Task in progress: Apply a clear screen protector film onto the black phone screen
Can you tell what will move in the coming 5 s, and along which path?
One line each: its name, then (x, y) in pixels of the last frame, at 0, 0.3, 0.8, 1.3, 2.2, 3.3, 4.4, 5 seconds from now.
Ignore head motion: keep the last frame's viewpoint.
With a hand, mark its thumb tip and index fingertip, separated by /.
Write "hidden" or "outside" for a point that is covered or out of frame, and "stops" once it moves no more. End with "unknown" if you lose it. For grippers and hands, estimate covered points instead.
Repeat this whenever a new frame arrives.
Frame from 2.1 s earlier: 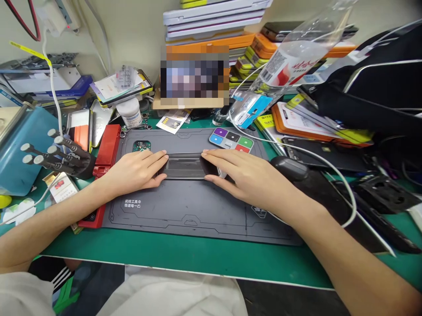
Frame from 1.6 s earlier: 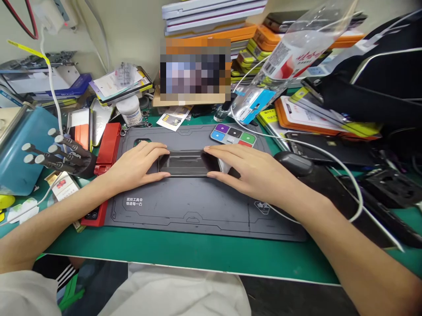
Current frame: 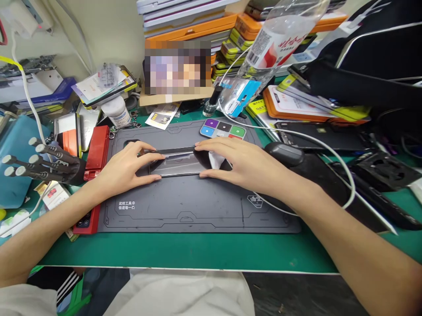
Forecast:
right hand: (199, 171)/(192, 150) (211, 168)/(204, 155) (220, 163)/(203, 160) (224, 163)/(203, 161) (223, 160)/(204, 158) (202, 170)/(196, 145) stops

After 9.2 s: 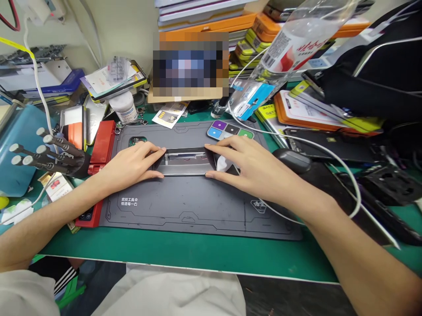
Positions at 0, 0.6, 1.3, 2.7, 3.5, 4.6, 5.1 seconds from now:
left hand: (163, 177)/(165, 150) (163, 177)/(163, 149) (162, 177)/(159, 149) (163, 178)/(160, 149) (164, 179)/(161, 149) (162, 180)/(158, 163) (162, 182)/(151, 166)

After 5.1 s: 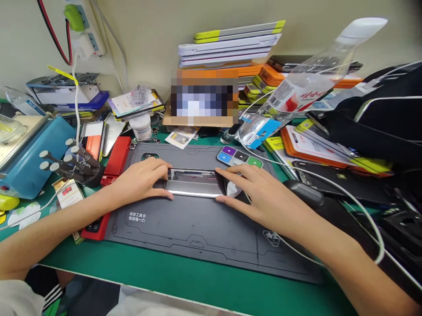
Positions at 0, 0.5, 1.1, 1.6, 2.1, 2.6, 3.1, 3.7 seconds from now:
left hand: (172, 200)/(163, 183) (172, 197)/(180, 177) (174, 200)/(166, 182) stops
right hand: (218, 196)/(214, 172) (218, 196)/(216, 171) (216, 198)/(216, 170) (185, 211)/(179, 181) (200, 202)/(193, 184) (225, 181)/(214, 188) (236, 180)/(219, 189) (219, 194)/(203, 188)

